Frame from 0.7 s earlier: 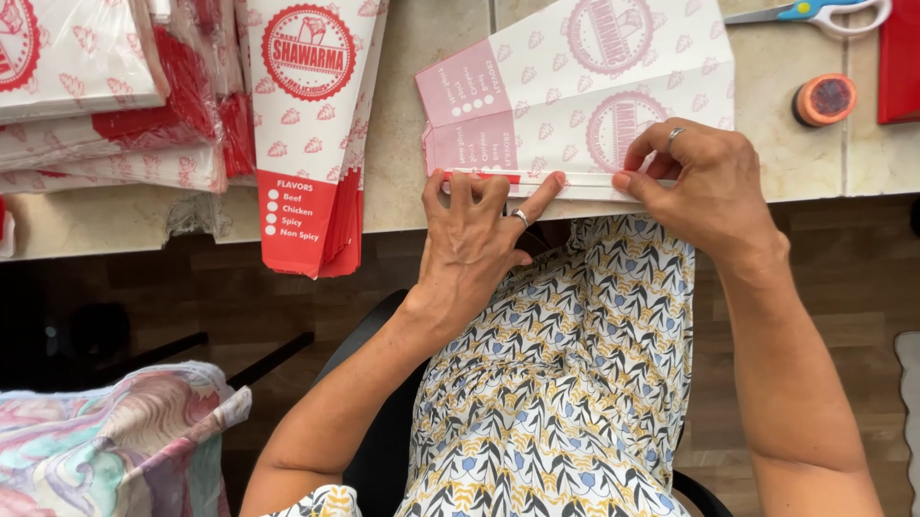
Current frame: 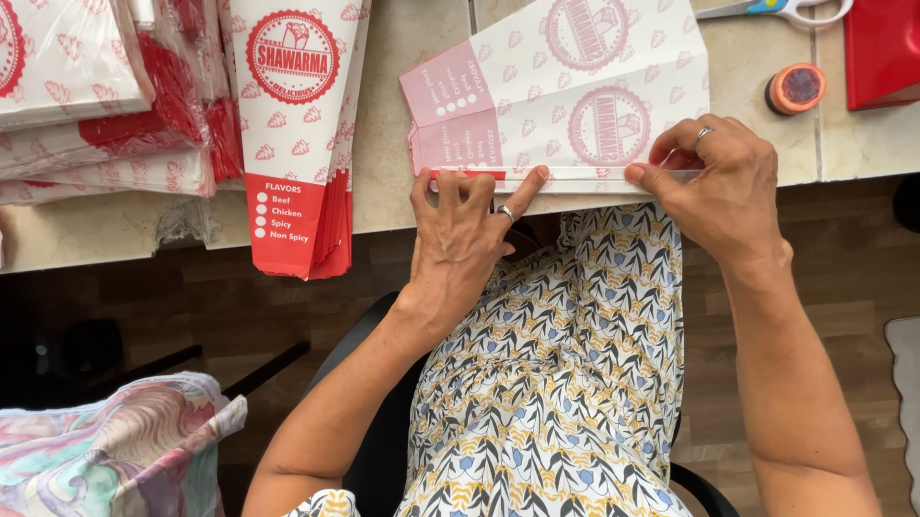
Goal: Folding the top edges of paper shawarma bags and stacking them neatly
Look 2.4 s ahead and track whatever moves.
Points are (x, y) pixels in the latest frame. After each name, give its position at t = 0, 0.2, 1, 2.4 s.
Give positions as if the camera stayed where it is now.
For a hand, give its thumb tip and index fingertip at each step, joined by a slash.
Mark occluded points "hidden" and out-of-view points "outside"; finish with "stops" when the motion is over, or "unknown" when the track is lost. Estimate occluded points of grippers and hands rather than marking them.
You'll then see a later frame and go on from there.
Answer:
small orange roll: (795, 89) (795, 89) (775, 97) (570, 168)
left hand: (510, 250)/(545, 171) (508, 250)/(543, 172) (513, 250)/(543, 170) (508, 220)/(539, 169)
right hand: (627, 170)/(660, 163) (652, 167)/(689, 164) (750, 108)/(775, 83) (558, 178)/(570, 159)

